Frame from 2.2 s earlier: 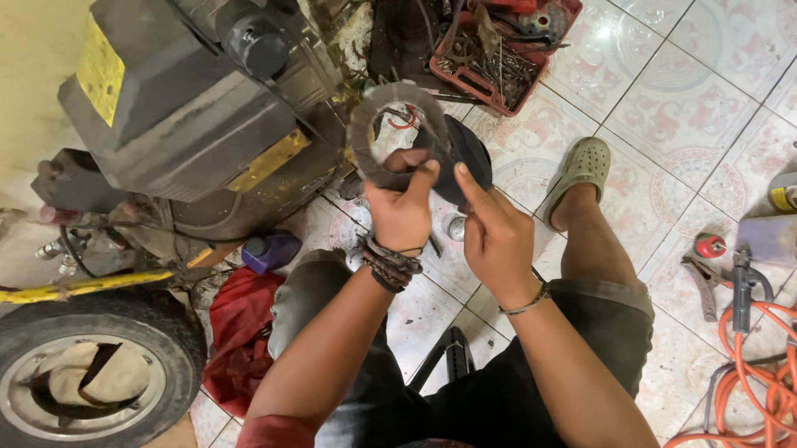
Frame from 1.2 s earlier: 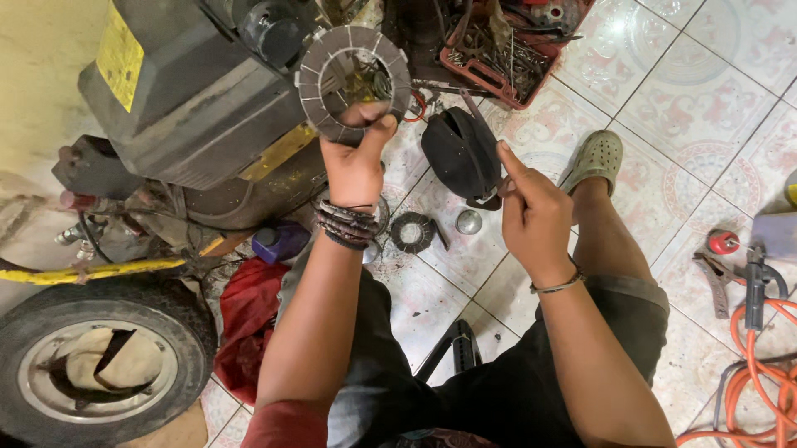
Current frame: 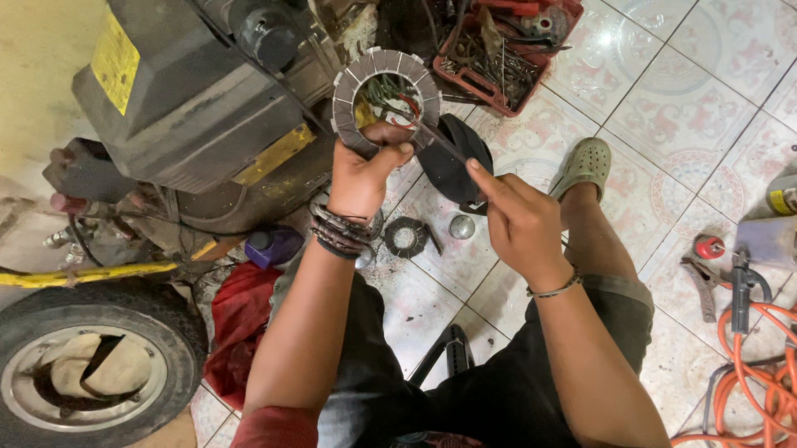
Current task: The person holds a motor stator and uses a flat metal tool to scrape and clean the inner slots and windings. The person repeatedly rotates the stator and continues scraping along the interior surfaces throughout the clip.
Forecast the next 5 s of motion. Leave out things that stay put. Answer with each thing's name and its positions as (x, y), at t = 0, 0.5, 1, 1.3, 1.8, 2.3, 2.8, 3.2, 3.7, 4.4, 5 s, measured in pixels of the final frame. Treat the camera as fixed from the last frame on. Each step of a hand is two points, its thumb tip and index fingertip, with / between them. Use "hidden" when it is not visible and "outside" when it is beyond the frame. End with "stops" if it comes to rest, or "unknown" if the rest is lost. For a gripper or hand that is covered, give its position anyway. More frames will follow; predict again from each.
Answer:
segmented metal ring (stator / clutch plate): (386, 103) (386, 105) (391, 106) (357, 96) (370, 95) (371, 99) (387, 118) (394, 117) (333, 87) (386, 97) (388, 99)
thin flat metal blade: (442, 139) (443, 146) (443, 144) (447, 141) (449, 139) (446, 141) (440, 140) (446, 141) (450, 142) (451, 146) (455, 151)
left hand: (412, 147)/(409, 135) (412, 149)/(410, 136) (419, 150)/(417, 136) (395, 130)/(390, 119) (407, 125)/(400, 119) (411, 128)/(404, 122) (424, 139)/(421, 140) (430, 142)/(426, 141) (376, 118)/(371, 114) (411, 141)/(411, 128) (411, 143)/(409, 129)
right hand: (500, 192)/(470, 166) (502, 194)/(468, 170) (498, 192)/(467, 166) (499, 195)/(470, 164) (492, 191)/(469, 159) (493, 190)/(467, 160) (481, 193)/(458, 162) (487, 194)/(465, 161) (496, 199)/(471, 166) (510, 193)/(481, 171) (510, 196)/(483, 175)

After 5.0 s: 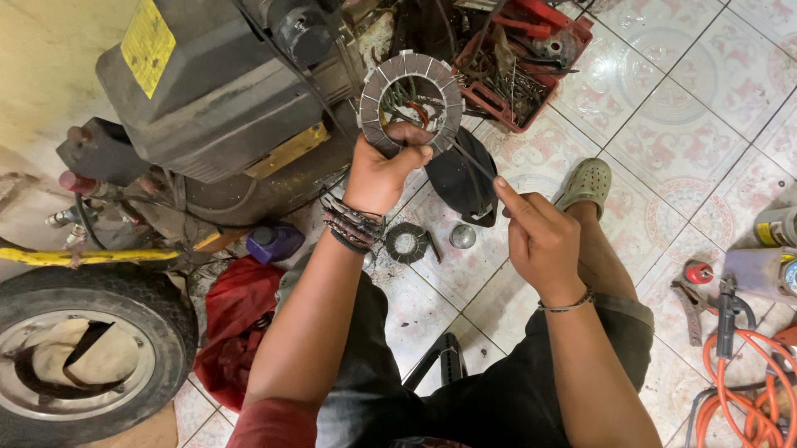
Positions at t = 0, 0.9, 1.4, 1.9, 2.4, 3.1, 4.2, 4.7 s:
segmented metal ring (stator / clutch plate): (411, 106) (429, 115) (393, 100) (394, 101) (413, 114) (402, 117) (400, 105) (433, 120)
thin flat metal blade: (473, 161) (471, 156) (470, 152) (467, 153) (468, 149) (459, 148) (477, 149) (478, 146)
left hand: (429, 149)/(429, 136) (450, 158)/(449, 146) (424, 129)/(421, 122) (427, 129)/(422, 122) (445, 141)/(439, 136) (437, 145)/(434, 142) (432, 137)/(427, 131) (442, 148)/(443, 141)
right hand: (524, 208)/(499, 185) (520, 207)/(494, 180) (510, 204)/(491, 173) (509, 207)/(489, 175) (504, 200)/(485, 168) (498, 205)/(477, 172) (510, 208)/(497, 176) (516, 199)/(495, 169)

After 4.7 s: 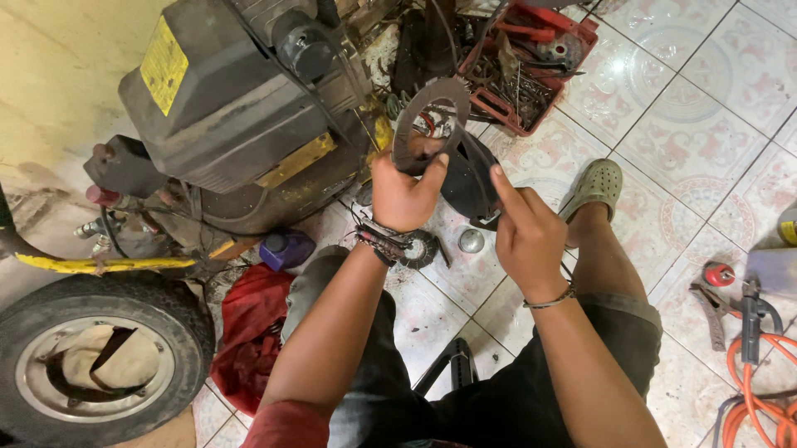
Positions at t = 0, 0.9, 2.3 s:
segmented metal ring (stator / clutch plate): (431, 126) (423, 122) (414, 123)
right hand: (516, 201)/(494, 172) (509, 201)/(491, 171) (493, 208)/(481, 173)

